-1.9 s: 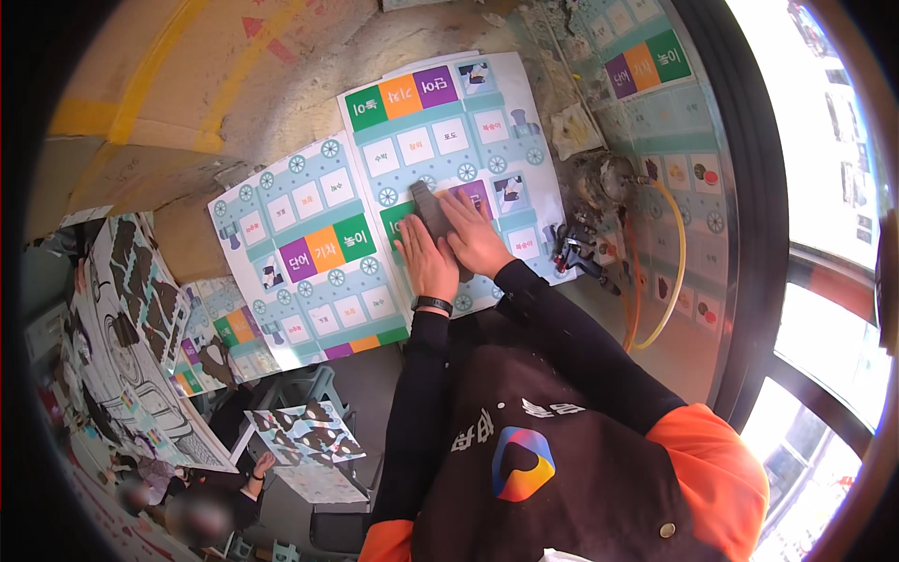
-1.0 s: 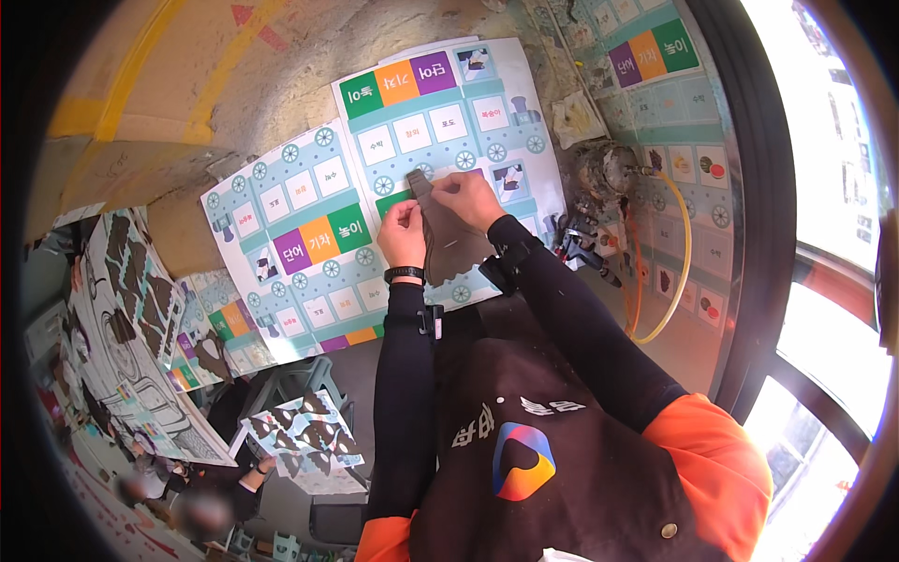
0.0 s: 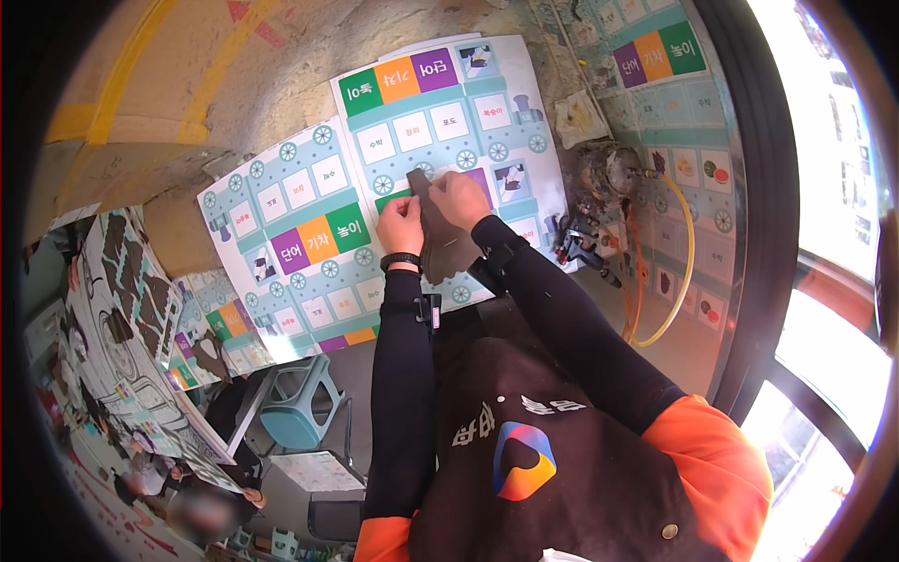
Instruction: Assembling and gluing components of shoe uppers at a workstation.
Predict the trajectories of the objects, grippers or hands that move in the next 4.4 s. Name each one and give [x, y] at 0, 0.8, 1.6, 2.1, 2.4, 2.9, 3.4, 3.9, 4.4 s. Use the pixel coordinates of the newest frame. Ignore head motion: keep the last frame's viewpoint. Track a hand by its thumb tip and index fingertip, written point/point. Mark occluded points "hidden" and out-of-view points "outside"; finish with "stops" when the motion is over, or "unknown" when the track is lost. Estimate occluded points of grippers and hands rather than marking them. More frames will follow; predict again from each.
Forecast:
stack of brown scalloped shoe pieces: [442, 235] [446, 235] [444, 236] [433, 226] [425, 215] [444, 234] stops
left hand: [413, 198]/[409, 203] [425, 217]/[422, 218] [420, 212]/[419, 214] [416, 222]/[409, 203] [426, 224]/[410, 199] [461, 271]/[457, 242] [429, 235]/[410, 208] [420, 239]/[401, 212] [466, 269]/[459, 242]
right hand: [430, 188]/[438, 188] [445, 207]/[452, 205] [438, 204]/[449, 203] [442, 214]/[443, 197] [442, 221]/[439, 195] [592, 269]/[597, 239] [449, 229]/[450, 194] [456, 226]/[458, 189] [592, 274]/[598, 243]

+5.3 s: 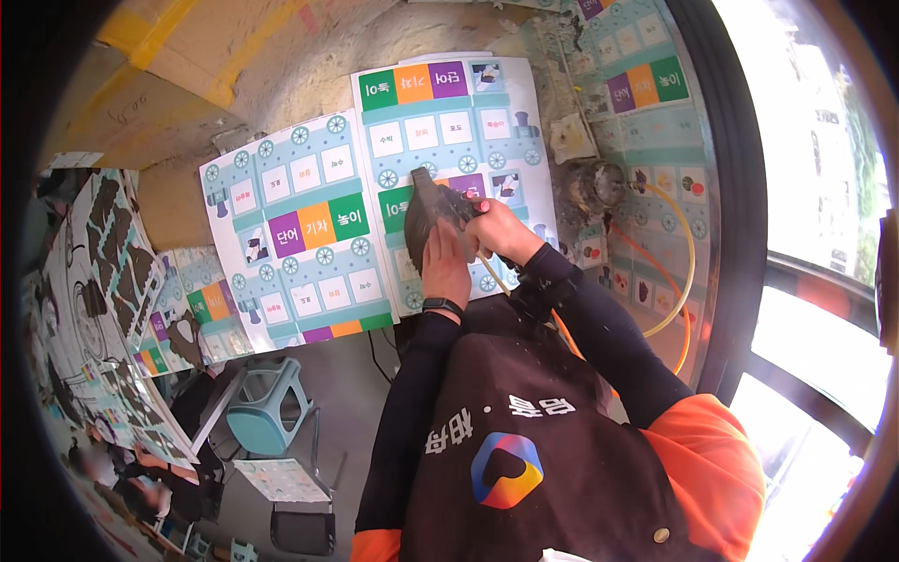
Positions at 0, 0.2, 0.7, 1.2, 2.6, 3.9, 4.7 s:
stack of brown scalloped shoe pieces: [435, 219] [434, 219] [436, 215] [436, 214] [435, 219] [436, 211] [471, 232]
black glue spray gun with hoses: [461, 208] [460, 195] [455, 175] [451, 172] [463, 205] [456, 164] [565, 245]
left hand: [456, 253]/[449, 224] [456, 254]/[449, 224] [458, 249]/[451, 223] [458, 250]/[451, 225] [458, 253]/[452, 225] [453, 249]/[448, 217] [387, 333]/[379, 312]
right hand: [473, 232]/[475, 243] [470, 217]/[471, 228] [464, 202]/[461, 197] [458, 191]/[456, 195] [472, 228]/[475, 239] [460, 183]/[458, 190] [511, 243]/[522, 207]

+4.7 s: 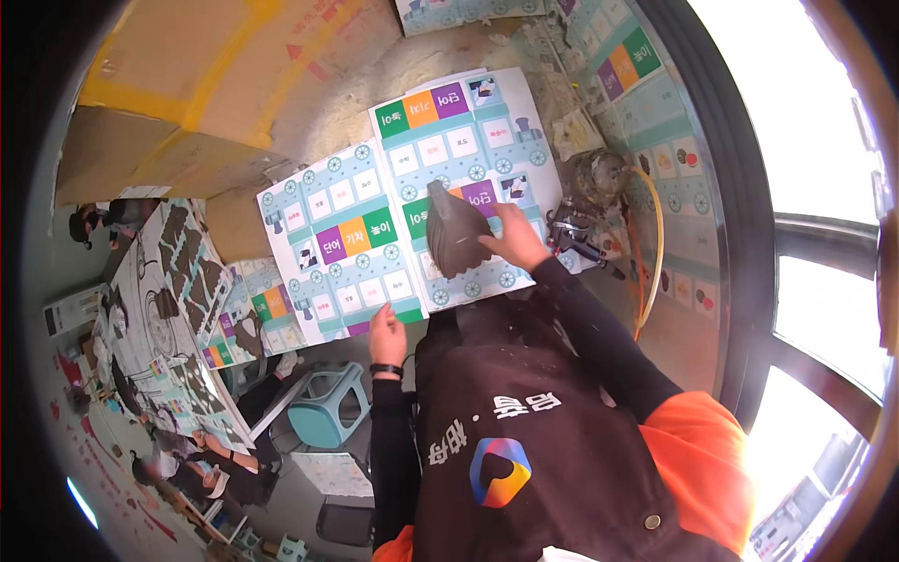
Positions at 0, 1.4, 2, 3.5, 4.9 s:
stack of brown scalloped shoe pieces: [457, 232] [388, 252] [223, 336] [169, 328] [164, 340]
left hand: [397, 319]/[391, 301] [306, 327]/[300, 307] [203, 367]/[198, 349] [166, 327]/[161, 333] [184, 329]/[188, 327]
right hand: [493, 239]/[501, 207] [388, 273]/[396, 245] [206, 359]/[203, 338] [215, 343]/[218, 338] [229, 359]/[234, 353]

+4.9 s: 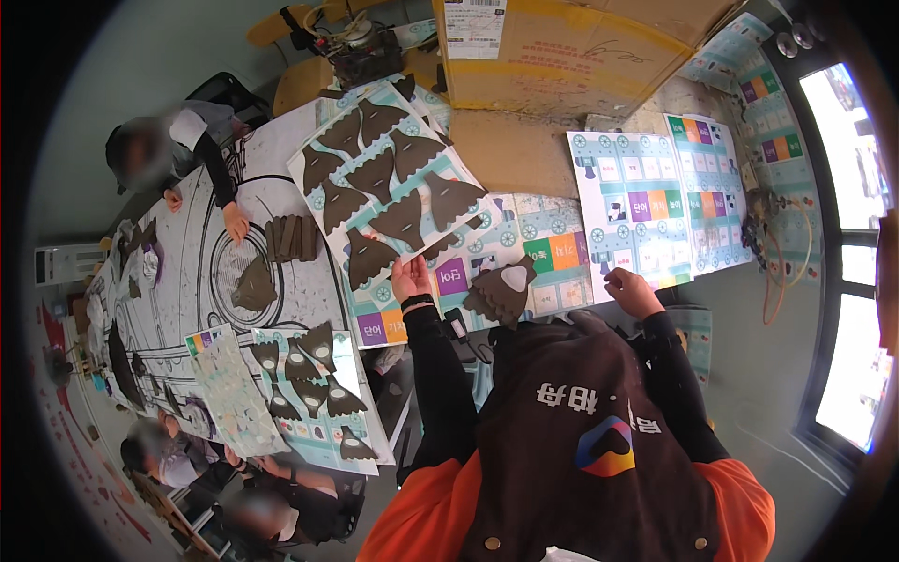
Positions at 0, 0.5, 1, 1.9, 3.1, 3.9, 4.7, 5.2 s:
printed teal cardboard tray sheet: [385, 185] [376, 195] [507, 252] [684, 212] [695, 194] stops
brown scalloped shoe piece 1: [319, 167] [306, 177] [433, 217] [676, 153] [680, 146] stops
brown scalloped shoe piece 2: [343, 135] [332, 141] [471, 177] [700, 155] [700, 139] stops
brown scalloped shoe piece 3: [378, 119] [368, 125] [512, 165] [712, 169] [715, 148] stops
brown scalloped shoe piece 4: [340, 204] [330, 214] [463, 278] [674, 196] [660, 182] stops
brown scalloped shoe piece 5: [372, 176] [363, 183] [504, 245] [695, 202] [684, 183] stops
brown scalloped shoe piece 6: [413, 152] [404, 154] [555, 222] [717, 213] [736, 160] stops
brown scalloped shoe piece 7: [367, 259] [361, 270] [490, 351] [658, 257] [678, 247] stops
brown scalloped shoe piece 8: [400, 219] [396, 229] [553, 312] [720, 255] [751, 224] stops
brown scalloped shoe piece 9: [451, 198] [444, 202] [594, 290] [725, 266] [742, 229] stops
left hand: [394, 258]/[402, 256] [404, 273]/[400, 272] [566, 358]/[564, 357] [728, 277]/[725, 273] [761, 252]/[762, 237] [754, 254]/[756, 238] stops
right hand: [608, 286]/[609, 280] [617, 291]/[616, 285] [679, 287]/[674, 283] [776, 278]/[773, 274] [790, 241]/[785, 237] [779, 237]/[775, 234] [779, 237]/[775, 236] [789, 246]/[784, 240]

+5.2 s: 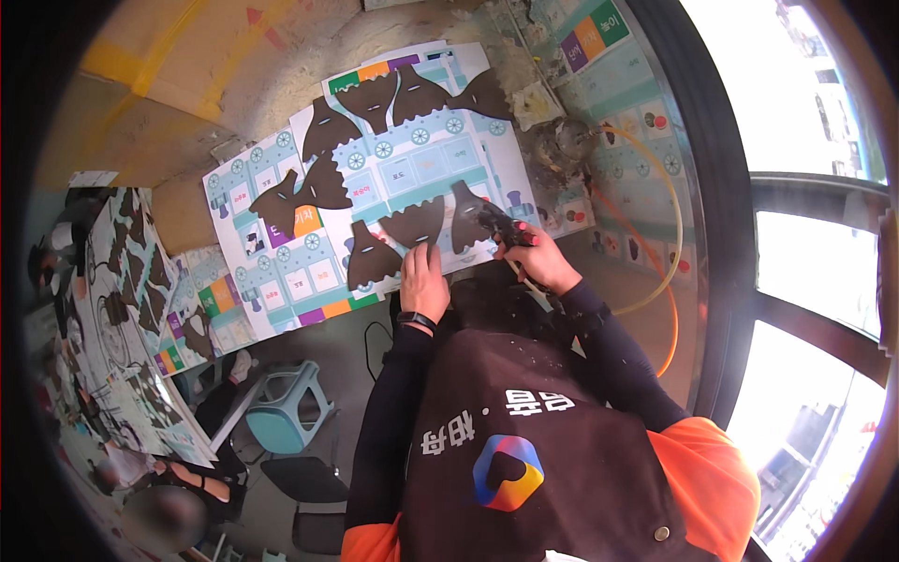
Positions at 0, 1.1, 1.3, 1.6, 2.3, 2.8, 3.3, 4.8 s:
black glue spray gun with hoses: [504, 228] [438, 236] [415, 242] [384, 268] [370, 258] [351, 241] [354, 186] [340, 186]
brown scalloped shoe piece 5: [323, 184] [323, 184] [323, 184] [323, 184] [323, 184] [323, 184] [323, 171] [351, 188]
left hand: [439, 277]/[438, 244] [406, 285]/[407, 256] [400, 288]/[400, 257] [356, 305]/[352, 274] [345, 307]/[344, 273] [323, 271]/[319, 246] [311, 197]/[311, 192] [278, 211]/[276, 191]
right hand: [504, 253]/[498, 240] [434, 252]/[437, 247] [422, 261]/[421, 257] [378, 281]/[379, 265] [365, 277]/[366, 264] [345, 262]/[345, 249] [346, 210]/[345, 196] [333, 201]/[336, 195]

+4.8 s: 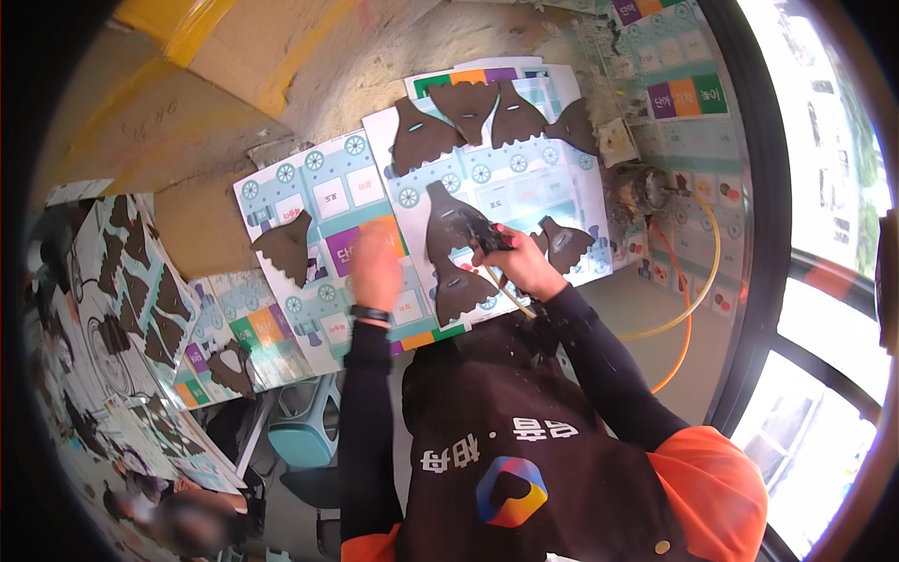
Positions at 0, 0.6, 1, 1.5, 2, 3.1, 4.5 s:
black glue spray gun with hoses: [487, 235] [634, 228] [625, 186] [582, 177] [588, 173] [682, 192] [615, 154]
brown scalloped shoe piece 4: [287, 246] [324, 248] [563, 177] [550, 175] [549, 174] [540, 164] [540, 164]
brown scalloped shoe piece 6: [573, 126] [573, 126] [573, 126] [573, 126] [573, 126] [573, 126] [548, 167]
left hand: [380, 249]/[378, 224] [310, 237]/[294, 235] [542, 173]/[529, 162] [551, 220]/[547, 195] [543, 223]/[544, 193] [582, 104]/[576, 92] [580, 200]/[580, 179]
right hand: [490, 255]/[484, 245] [634, 253]/[622, 232] [632, 211]/[619, 199] [588, 195]/[580, 187] [591, 193]/[586, 187] [683, 207]/[674, 192] [620, 176]/[612, 167]

